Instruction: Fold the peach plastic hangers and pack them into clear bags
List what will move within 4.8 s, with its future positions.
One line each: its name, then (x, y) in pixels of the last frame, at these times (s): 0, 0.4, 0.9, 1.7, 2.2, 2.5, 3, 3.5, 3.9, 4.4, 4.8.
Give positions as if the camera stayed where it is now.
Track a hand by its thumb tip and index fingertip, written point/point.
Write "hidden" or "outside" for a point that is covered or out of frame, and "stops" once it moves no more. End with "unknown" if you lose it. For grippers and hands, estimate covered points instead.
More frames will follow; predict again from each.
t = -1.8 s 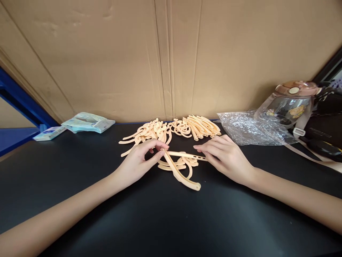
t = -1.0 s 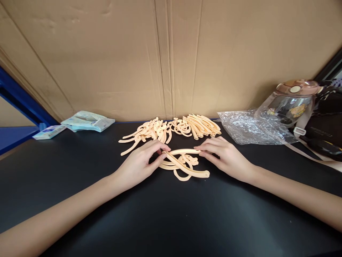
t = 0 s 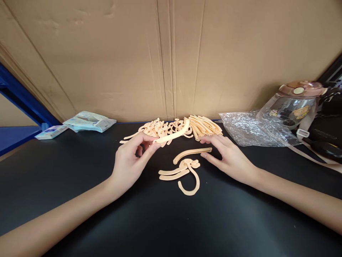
peach plastic hanger arm: (175, 135) (193, 152) (210, 136) (191, 149) stops
peach plastic hanger hook: (198, 184) (198, 184) (198, 184) (198, 184) (198, 184) (198, 184) (198, 184) (198, 184) (198, 184) (196, 185) (209, 133)
peach notched hanger end piece: (178, 170) (178, 170) (178, 170) (178, 170) (178, 170) (178, 170) (178, 170) (178, 170) (178, 170) (181, 168) (186, 180)
peach notched hanger end piece: (179, 175) (179, 175) (179, 175) (179, 175) (179, 175) (179, 175) (179, 175) (179, 175) (179, 175) (181, 173) (184, 190)
left hand: (157, 143)/(156, 145) (182, 185)/(184, 178) (182, 180)/(185, 164) (175, 166)/(180, 158) (176, 166)/(178, 155) (175, 163)/(176, 153) (174, 161)/(176, 153) (172, 159)/(176, 154) (173, 164)/(179, 155) (179, 176)/(187, 170) (180, 195)/(190, 185)
right hand: (204, 153)/(199, 143) (200, 181)/(185, 162) (212, 142)/(206, 140) (205, 152)/(199, 146) (206, 154)/(203, 151) (206, 156)/(200, 152) (205, 156)/(200, 151) (204, 157)/(200, 151) (205, 176)/(191, 174) (206, 180)/(198, 178) (211, 141)/(209, 144)

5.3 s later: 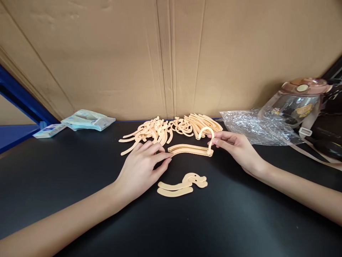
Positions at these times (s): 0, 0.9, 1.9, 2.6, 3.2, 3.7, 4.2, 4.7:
peach plastic hanger arm: (189, 151) (184, 159) (164, 159) (177, 163) (182, 165) (184, 168) (185, 169) (186, 164)
peach plastic hanger hook: (211, 130) (209, 130) (201, 138) (199, 138) (194, 139) (191, 139) (189, 147) (196, 146)
left hand: (169, 158)/(173, 157) (161, 143)/(162, 144) (169, 160)/(174, 146) (175, 166)/(186, 157) (178, 168)/(191, 164) (181, 171)/(192, 168) (181, 171)/(193, 168) (182, 165)/(195, 162)
right hand: (211, 140)/(209, 142) (210, 139)/(208, 141) (206, 153)/(199, 143) (204, 161)/(199, 155) (202, 160)/(194, 152) (202, 162)/(195, 157) (203, 162)/(194, 154) (200, 158)/(192, 151)

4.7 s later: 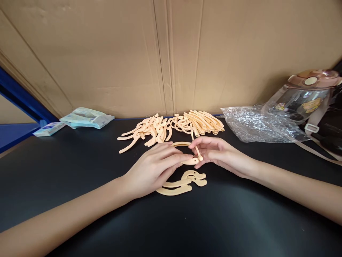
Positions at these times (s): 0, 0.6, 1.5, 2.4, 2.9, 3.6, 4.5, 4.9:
peach plastic hanger arm: (186, 143) (186, 143) (186, 143) (186, 143) (186, 143) (186, 143) (187, 145) (194, 150)
peach plastic hanger arm: (184, 162) (184, 164) (187, 169) (187, 167) (186, 166) (185, 164) (159, 148) (160, 139)
peach plastic hanger hook: (194, 143) (198, 142) (196, 143) (199, 141) (200, 140) (203, 142) (165, 116) (170, 128)
left hand: (180, 163)/(193, 161) (177, 164)/(191, 163) (179, 166)/(194, 167) (171, 162)/(195, 163) (170, 161)/(195, 162) (176, 163)/(191, 161) (164, 149)/(167, 137) (160, 143)/(165, 137)
right hand: (198, 156)/(190, 149) (199, 152)/(192, 142) (197, 158)/(189, 148) (196, 156)/(193, 147) (197, 156)/(193, 150) (195, 157)/(193, 152) (195, 157)/(186, 145) (203, 150)/(193, 150)

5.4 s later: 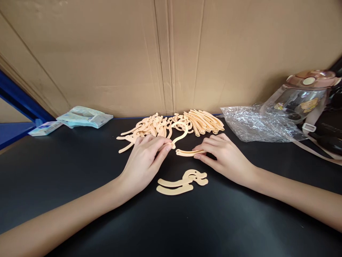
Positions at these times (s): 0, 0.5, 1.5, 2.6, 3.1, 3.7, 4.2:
peach plastic hanger arm: (162, 147) (163, 154) (158, 158) (158, 159) (155, 155) (157, 157) (160, 157)
peach plastic hanger hook: (185, 128) (190, 132) (190, 136) (190, 138) (188, 132) (189, 130) (191, 131)
left hand: (170, 145)/(172, 147) (175, 151)/(176, 152) (178, 155)/(180, 163) (181, 157)/(180, 162) (172, 148)/(179, 146) (177, 151)/(181, 148) (176, 156)/(181, 149)
right hand: (196, 156)/(194, 154) (196, 157)/(194, 155) (196, 158)/(194, 155) (197, 158)/(195, 156) (196, 159)/(192, 158) (198, 159)/(195, 160) (200, 151)/(199, 147)

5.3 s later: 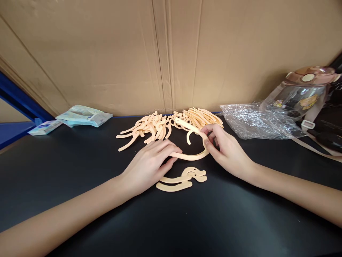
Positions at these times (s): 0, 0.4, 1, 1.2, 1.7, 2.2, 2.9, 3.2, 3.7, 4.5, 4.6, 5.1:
peach plastic hanger arm: (191, 128) (187, 140) (188, 143) stops
peach plastic hanger hook: (190, 133) (186, 144) (188, 148) stops
peach notched hanger end piece: (182, 178) (182, 178) (182, 178) (182, 178) (181, 180) (180, 166) (176, 167) (176, 172) (181, 177) (157, 152) (161, 156) (165, 156)
left hand: (176, 157)/(180, 155) (174, 157)/(181, 153) (176, 157)/(183, 156) (176, 160)/(184, 160) (179, 183)/(182, 177) (171, 167)/(178, 165) (176, 171)/(180, 164) (183, 180)/(182, 170) (177, 181)/(175, 185) (162, 153)/(152, 162) (165, 157)/(153, 165) (166, 158)/(158, 169)
right hand: (206, 141)/(202, 136) (202, 141)/(196, 141) (202, 143)/(197, 145) (206, 143)/(206, 154) (197, 158)/(185, 149) (199, 163)/(198, 163) (194, 168)/(193, 164) (194, 171)/(192, 166) (192, 172)/(194, 169) (196, 164)/(193, 157) (197, 165)/(192, 156) (197, 168)/(186, 163)

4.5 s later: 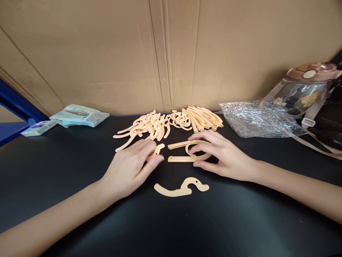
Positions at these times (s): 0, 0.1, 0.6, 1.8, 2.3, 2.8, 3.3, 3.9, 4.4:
peach plastic hanger arm: (188, 159) (188, 159) (188, 163) (188, 165) (188, 166) (188, 168) (189, 168) (189, 169) (188, 171)
peach notched hanger end piece: (155, 153) (159, 156) (163, 157) (164, 167) (164, 171) (161, 175) (171, 146) (179, 155) (180, 160)
left hand: (161, 154)/(150, 162) (164, 157)/(152, 166) (164, 159)/(156, 170) (173, 170)/(158, 176) (172, 171)/(158, 178) (168, 175)/(158, 180) (165, 166)/(175, 168) (173, 180)/(175, 174) (169, 177)/(180, 165)
right hand: (196, 164)/(192, 157) (196, 165)/(191, 156) (197, 168)/(185, 163) (198, 171)/(185, 164) (198, 170)/(186, 166) (198, 174)/(185, 165) (198, 173)/(184, 152) (196, 173)/(183, 141) (197, 177)/(183, 141)

